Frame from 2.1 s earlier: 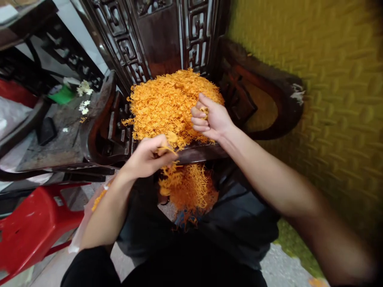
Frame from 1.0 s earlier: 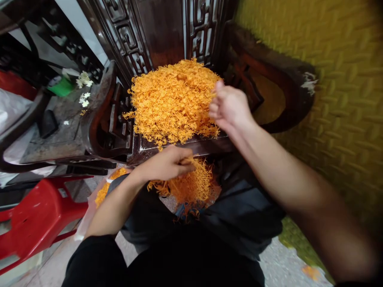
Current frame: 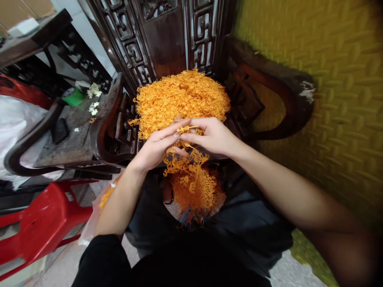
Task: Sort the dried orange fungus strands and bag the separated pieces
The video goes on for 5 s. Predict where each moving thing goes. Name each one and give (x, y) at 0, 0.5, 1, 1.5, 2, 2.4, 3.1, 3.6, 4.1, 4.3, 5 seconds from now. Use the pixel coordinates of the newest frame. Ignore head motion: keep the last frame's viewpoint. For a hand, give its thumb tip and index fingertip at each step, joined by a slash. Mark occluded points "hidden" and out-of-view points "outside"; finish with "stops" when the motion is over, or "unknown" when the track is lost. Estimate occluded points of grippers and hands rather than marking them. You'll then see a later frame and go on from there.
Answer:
branched orange fungus sprig: (184, 153) (180, 145) (152, 132) (163, 131) (157, 116) (132, 115) (134, 116) hidden hidden hidden hidden
branched orange fungus sprig: hidden hidden hidden hidden hidden hidden hidden (160, 153) (167, 161) (171, 160) (139, 138)
left hand: (182, 135)/(189, 122) (177, 125)/(178, 130) (139, 106)/(145, 111) (149, 107)/(156, 108) (169, 119)/(154, 104) (142, 112)/(121, 98) (143, 129)/(136, 114) (139, 137)/(142, 119) (172, 154)/(171, 157) (164, 157)/(162, 162) (135, 121)/(135, 122)
right hand: (180, 135)/(177, 132) (182, 133)/(188, 137) (202, 123)/(212, 117) (170, 137)/(167, 134) (166, 135)/(169, 129) (171, 139)/(175, 142) (206, 119)/(198, 111) (185, 128)/(192, 131) unknown

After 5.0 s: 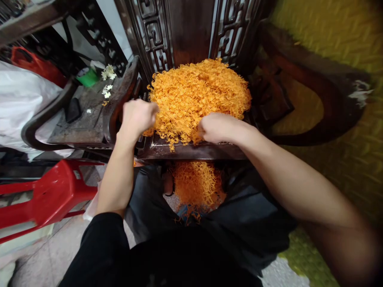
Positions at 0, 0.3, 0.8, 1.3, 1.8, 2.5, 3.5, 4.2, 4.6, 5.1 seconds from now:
branched orange fungus sprig: (151, 126) (148, 104) (173, 130) (177, 128) (166, 128) (165, 120) (169, 117) (158, 118) (172, 126) (168, 121)
left hand: (148, 107)/(149, 109) (138, 94)/(140, 101) (171, 106)/(165, 120) (170, 109)/(165, 120) (159, 103)/(156, 106) (160, 102)/(160, 110) (164, 102)/(163, 109) (149, 96)/(149, 100) (165, 100)/(164, 108) (158, 98)/(158, 104)
right hand: (206, 137)/(212, 137) (202, 115)/(212, 122) (204, 106)/(204, 103) (198, 107)/(195, 113) (189, 128)/(199, 137) (221, 115)/(235, 117) (192, 99)/(196, 107) (172, 126)/(185, 131) (180, 126)/(178, 124) (195, 103)/(195, 118)

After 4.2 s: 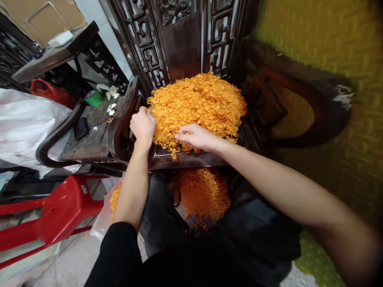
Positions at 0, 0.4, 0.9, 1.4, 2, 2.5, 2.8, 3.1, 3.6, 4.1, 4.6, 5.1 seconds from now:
branched orange fungus sprig: (159, 132) (172, 139) (168, 134) (174, 142) (163, 137) (171, 155) (180, 141) (186, 146) (168, 132) (171, 131) (176, 135) (185, 133)
left hand: (150, 112)/(150, 116) (164, 116)/(163, 122) (158, 115)/(158, 119) (168, 121)/(165, 130) (154, 117)/(155, 121) (181, 136)/(177, 143) (172, 119)/(172, 122) (180, 120)/(178, 123) (162, 114)/(161, 119) (165, 119)/(166, 115) (173, 117)/(180, 114) (187, 114)/(180, 123)
right hand: (172, 138)/(184, 142) (179, 139)/(177, 137) (191, 118)/(193, 130) (184, 134)/(181, 135) (196, 122)/(202, 126) (238, 83)/(241, 96) (210, 109)/(210, 105) (183, 130)/(189, 136) (238, 90)/(242, 95) (222, 111)/(218, 103) (194, 122)/(194, 133) (186, 136)/(193, 143)

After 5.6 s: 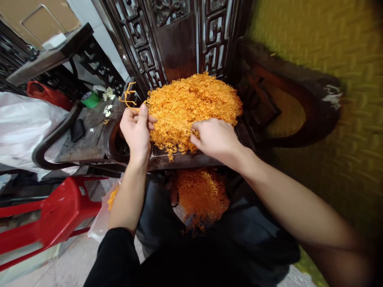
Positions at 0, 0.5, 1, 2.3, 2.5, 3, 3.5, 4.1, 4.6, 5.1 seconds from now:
branched orange fungus sprig: hidden (196, 139) (189, 139) (170, 131) (171, 131) (173, 134) (156, 139) (172, 143) (169, 146) (165, 135)
left hand: (148, 102)/(147, 115) (168, 113)/(154, 101) (183, 131)/(179, 139) (176, 119)/(177, 102) (175, 120)/(177, 102) (175, 130)/(182, 108) (163, 131)/(168, 105) (177, 136)/(182, 112) (174, 142)/(190, 122) (170, 124)/(169, 117)
right hand: (193, 134)/(194, 136) (191, 139)/(197, 146) (200, 118)/(207, 128) (182, 130)/(185, 131) (181, 134)/(180, 123) (191, 118)/(191, 122) (192, 118)/(189, 114) (178, 135)/(176, 123) (178, 144)/(171, 138) (191, 120)/(199, 123)

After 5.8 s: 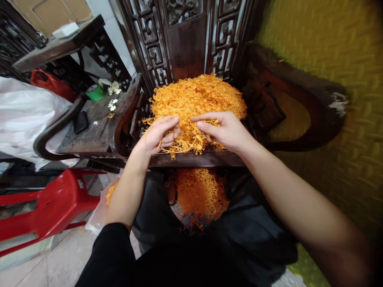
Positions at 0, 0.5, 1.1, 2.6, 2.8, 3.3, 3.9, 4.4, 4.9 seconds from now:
branched orange fungus sprig: (174, 143) (163, 139) (144, 129) (105, 135) (95, 136) (106, 137) (108, 140) (128, 126) hidden
branched orange fungus sprig: hidden hidden hidden (144, 89) (119, 79) (145, 85) (113, 81) (163, 85) (202, 134)
left hand: (182, 117)/(175, 128) (165, 101)/(168, 120) (148, 98)/(160, 114) (103, 106)/(124, 125) (90, 105)/(114, 123) (103, 104)/(123, 127) (109, 110)/(132, 129) (138, 103)/(146, 116) (181, 123)/(178, 143)
right hand: (195, 123)/(194, 123) (199, 124)/(195, 122) (186, 144)/(187, 145) (201, 106)/(202, 118) (220, 94)/(222, 106) (191, 114)/(200, 122) (187, 146)/(178, 138) (197, 133)/(203, 140) (225, 104)/(215, 114)

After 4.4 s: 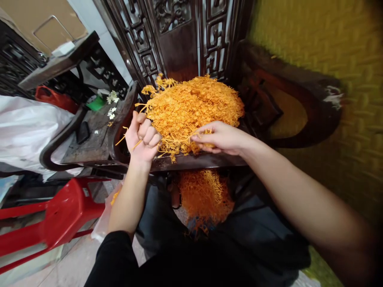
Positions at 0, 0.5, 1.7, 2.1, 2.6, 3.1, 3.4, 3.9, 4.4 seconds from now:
branched orange fungus sprig: (154, 94) (195, 138) (188, 150) (159, 149) (176, 143) (157, 138) (167, 144) (167, 146) (140, 127)
left hand: (132, 113)/(140, 125) (174, 129)/(172, 149) (188, 134)/(182, 138) (165, 131)/(154, 133) (185, 135)/(170, 128) (178, 132)/(160, 131) (185, 145)/(170, 141) (183, 136)/(176, 140) (160, 116)/(145, 116)
right hand: (191, 137)/(199, 143) (215, 108)/(208, 117) (184, 140)/(188, 140) (233, 93)/(237, 105) (187, 133)/(192, 142) (197, 133)/(192, 127) (197, 143)/(199, 153) (177, 145)/(183, 158) (191, 149)/(185, 153)

